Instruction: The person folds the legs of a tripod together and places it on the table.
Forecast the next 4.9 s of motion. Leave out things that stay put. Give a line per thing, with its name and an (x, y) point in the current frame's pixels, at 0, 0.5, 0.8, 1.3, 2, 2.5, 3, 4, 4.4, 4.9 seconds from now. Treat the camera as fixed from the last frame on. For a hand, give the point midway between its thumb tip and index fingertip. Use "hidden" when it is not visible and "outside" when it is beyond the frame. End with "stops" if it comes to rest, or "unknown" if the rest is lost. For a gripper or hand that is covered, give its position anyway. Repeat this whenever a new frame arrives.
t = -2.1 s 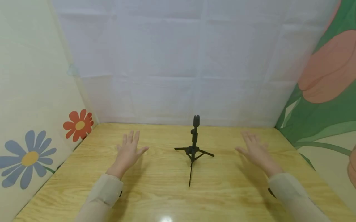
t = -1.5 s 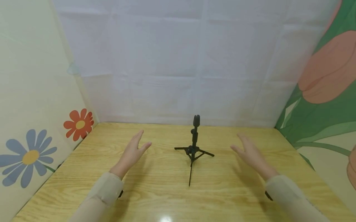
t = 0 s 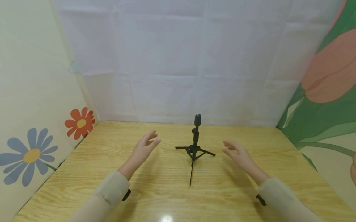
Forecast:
left hand: (152, 134) (156, 134) (158, 133) (164, 131) (174, 128) (180, 125) (186, 122) (193, 118) stops
right hand: (218, 145) (215, 145) (214, 145) (211, 144) (206, 145) (202, 146) (199, 148) (197, 151) stops

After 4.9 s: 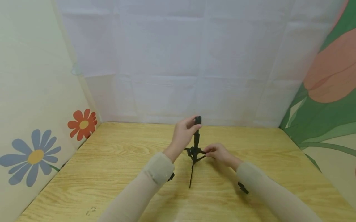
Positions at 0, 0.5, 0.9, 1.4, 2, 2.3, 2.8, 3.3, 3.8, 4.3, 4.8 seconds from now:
left hand: (194, 120) (195, 120) (195, 121) (194, 121) (194, 121) (193, 121) (193, 122) (192, 122) (192, 127) stops

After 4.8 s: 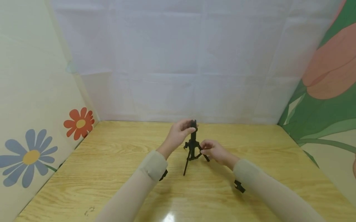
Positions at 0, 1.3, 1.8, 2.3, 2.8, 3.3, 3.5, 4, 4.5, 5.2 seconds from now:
left hand: (190, 125) (189, 123) (188, 121) (189, 119) (187, 118) (183, 118) (183, 117) (183, 118) (183, 118) (185, 121)
right hand: (194, 150) (192, 149) (192, 148) (191, 146) (190, 146) (188, 151) (188, 153) (186, 156) stops

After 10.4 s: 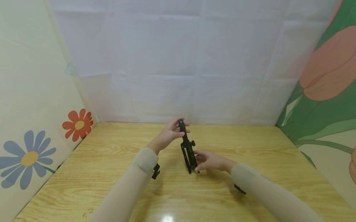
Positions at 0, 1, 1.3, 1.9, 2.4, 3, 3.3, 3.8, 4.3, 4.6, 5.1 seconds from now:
black mini tripod: (186, 146) (185, 147) (185, 147) (186, 148) (189, 151) (191, 154) (192, 155) (193, 156) stops
left hand: (179, 125) (173, 128) (174, 129) (171, 132) (170, 140) (168, 147) (168, 150) (169, 155) (170, 158) stops
right hand: (186, 160) (187, 160) (187, 160) (188, 159) (195, 157) (200, 156) (202, 155) (204, 155) stops

